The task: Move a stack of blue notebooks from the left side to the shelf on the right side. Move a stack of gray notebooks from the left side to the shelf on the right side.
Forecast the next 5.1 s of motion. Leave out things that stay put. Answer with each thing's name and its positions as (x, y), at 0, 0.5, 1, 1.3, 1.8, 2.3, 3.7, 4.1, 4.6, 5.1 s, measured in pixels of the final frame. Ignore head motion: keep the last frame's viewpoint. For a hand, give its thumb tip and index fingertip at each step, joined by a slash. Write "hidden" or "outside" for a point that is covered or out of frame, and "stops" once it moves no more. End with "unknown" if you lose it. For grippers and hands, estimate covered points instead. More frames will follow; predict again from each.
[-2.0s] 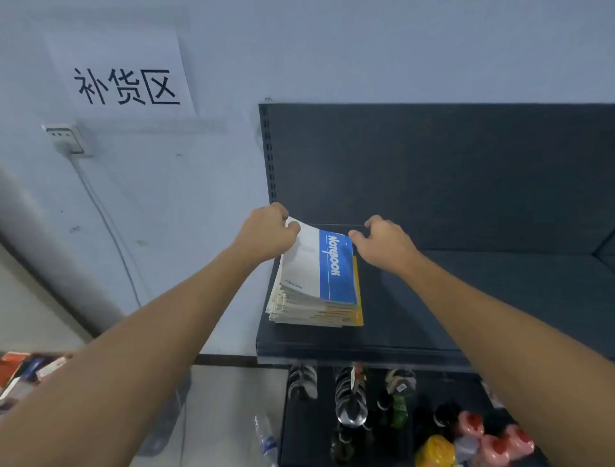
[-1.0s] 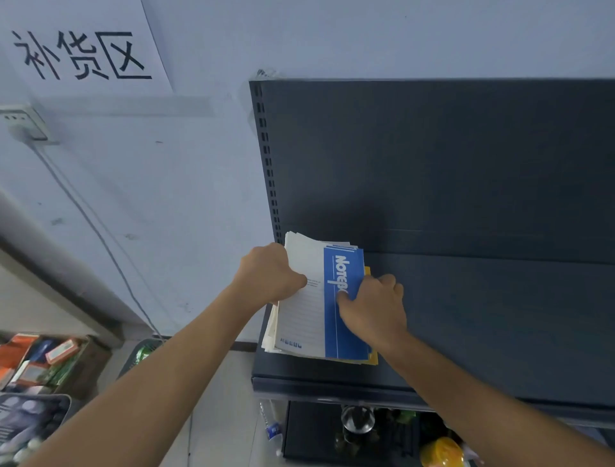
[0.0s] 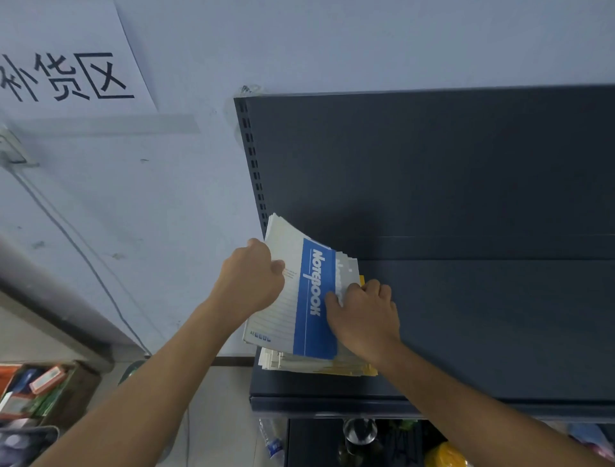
stack of blue notebooks: (293, 290) (335, 260) (539, 308) outside outside outside outside outside outside hidden
left hand: (279, 259)/(266, 262) (313, 223)/(305, 234) (484, 259)/(477, 274) outside/(603, 300) outside outside outside outside outside (540, 388)/(503, 368)
right hand: (332, 289)/(347, 301) (374, 241)/(360, 258) (552, 280)/(542, 291) outside outside outside outside outside outside (542, 349)/(517, 322)

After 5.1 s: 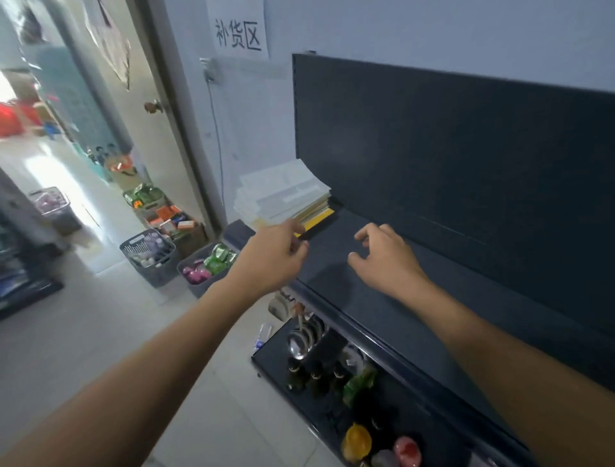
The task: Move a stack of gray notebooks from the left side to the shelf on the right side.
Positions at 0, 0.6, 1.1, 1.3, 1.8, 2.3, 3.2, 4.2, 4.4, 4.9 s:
stack of gray notebooks: (282, 189) (282, 189) (282, 189) (276, 189) (278, 186) (267, 191) (262, 188) (369, 230) (432, 283) outside
left hand: (306, 239)/(304, 229) (260, 174)/(262, 169) (283, 162)/(286, 165) (283, 161)/(286, 165) (276, 172)/(273, 167) (272, 179)/(261, 176) (269, 174)/(257, 172) (381, 211)/(377, 207) (444, 254)/(434, 248) outside
right hand: (350, 250)/(356, 236) (298, 193)/(305, 184) (307, 188)/(317, 182) (304, 186)/(316, 182) (293, 194)/(297, 205) (285, 196)/(290, 205) (280, 200)/(283, 203) (408, 242)/(409, 259) (478, 298)/(487, 313) outside

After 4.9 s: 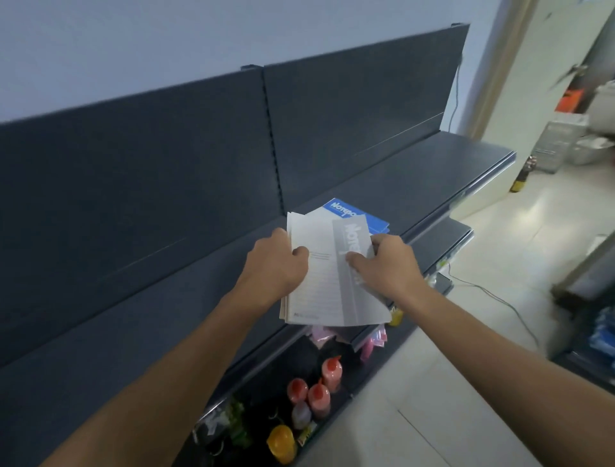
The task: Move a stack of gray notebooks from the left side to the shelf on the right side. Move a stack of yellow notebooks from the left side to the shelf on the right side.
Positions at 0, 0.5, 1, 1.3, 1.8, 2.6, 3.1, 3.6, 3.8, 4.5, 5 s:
stack of gray notebooks: (332, 271) (406, 226) (456, 200) (454, 191) (404, 187) (388, 198) stops
left hand: (298, 243)/(290, 244) (379, 202)/(373, 207) (434, 179)/(426, 181) (430, 176)/(420, 178) (384, 185)/(378, 188) (370, 196)/(363, 197) (324, 190)/(315, 191) (210, 311)/(197, 310) (141, 396)/(123, 396) outside outside
right hand: (349, 252)/(359, 255) (425, 214)/(433, 218) (478, 193)/(478, 191) (470, 179)/(470, 172) (409, 176)/(408, 173) (392, 186)/(397, 184) (332, 178)/(323, 176) (224, 262)/(222, 271) (168, 321)/(169, 328) outside outside

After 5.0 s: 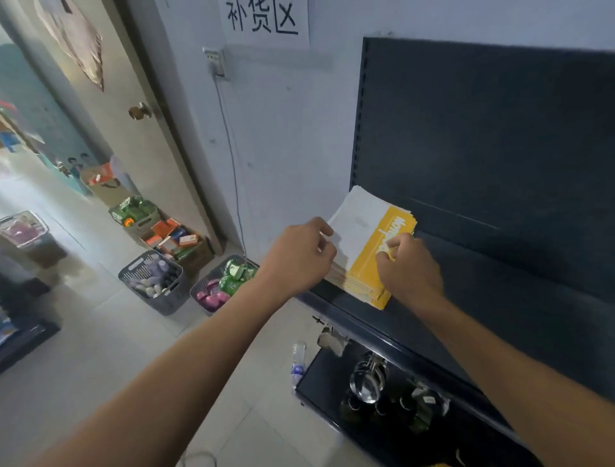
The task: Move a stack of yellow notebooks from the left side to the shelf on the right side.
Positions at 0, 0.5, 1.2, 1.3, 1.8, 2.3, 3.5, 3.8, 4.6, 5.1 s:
stack of yellow notebooks: (365, 237) (365, 237) (356, 237) (352, 237) (340, 230) (330, 217) (491, 299) outside outside hidden
left hand: (326, 239)/(329, 231) (340, 204)/(338, 195) (348, 216)/(334, 210) (342, 215)/(328, 211) (329, 208)/(314, 207) (320, 195)/(310, 192) (479, 249)/(462, 248) outside/(601, 310) outside unknown
right hand: (385, 251)/(389, 242) (408, 236)/(420, 236) (383, 233)/(391, 249) (378, 232)/(385, 249) (372, 230)/(383, 244) (372, 230)/(380, 249) (560, 305)/(549, 321) outside outside unknown

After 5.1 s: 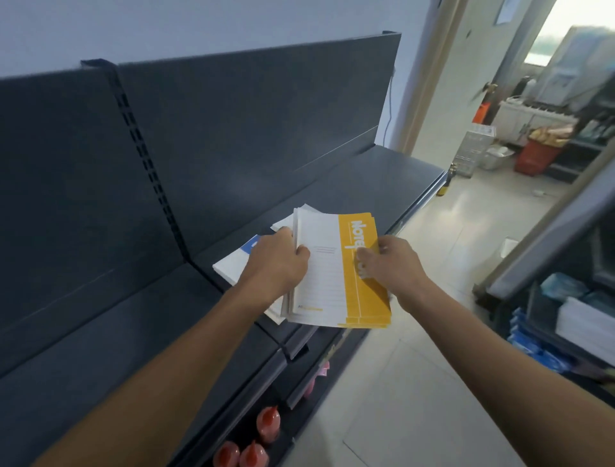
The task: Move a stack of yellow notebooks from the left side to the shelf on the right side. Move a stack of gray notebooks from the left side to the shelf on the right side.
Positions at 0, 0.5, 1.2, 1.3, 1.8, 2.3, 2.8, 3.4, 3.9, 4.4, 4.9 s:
stack of yellow notebooks: (336, 269) (395, 220) (402, 180) (398, 177) (373, 182) (364, 193) (357, 191) (357, 191) hidden hidden hidden
left hand: (300, 241)/(292, 242) (364, 200)/(358, 202) (375, 170)/(372, 177) (372, 168)/(368, 174) (348, 184)/(345, 189) (340, 199)/(337, 205) (328, 196)/(319, 202) (266, 266)/(257, 269) outside unknown
right hand: (361, 246)/(365, 250) (414, 208)/(413, 216) (408, 170)/(405, 173) (403, 167)/(402, 170) (371, 175)/(371, 180) (358, 188)/(362, 188) (348, 184)/(343, 176) (281, 243)/(265, 237) outside outside unknown

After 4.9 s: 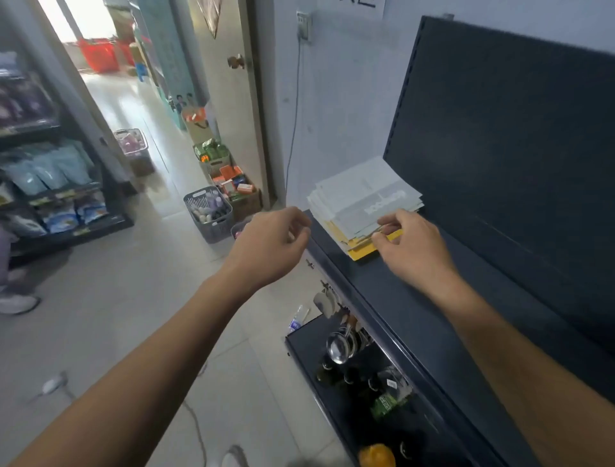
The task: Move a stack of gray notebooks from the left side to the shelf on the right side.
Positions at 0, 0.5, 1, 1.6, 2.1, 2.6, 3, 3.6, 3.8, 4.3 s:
stack of gray notebooks: (366, 196) (366, 196) (366, 196) (357, 194) (347, 183) (347, 177) (347, 176) (348, 186) (345, 185) (346, 172)
left hand: (306, 225)/(310, 223) (296, 182)/(304, 183) (353, 158)/(359, 153) (357, 177)/(343, 174) (345, 164)/(337, 161) (348, 159)/(346, 157) (346, 154)/(346, 147) (347, 168)/(338, 165) (347, 167)/(338, 162) (352, 151)/(344, 145)
right hand: (377, 233)/(377, 223) (369, 208)/(376, 202) (400, 206)/(411, 207) (375, 206)/(384, 221) (367, 199)/(372, 215) (371, 200)/(370, 214) stops

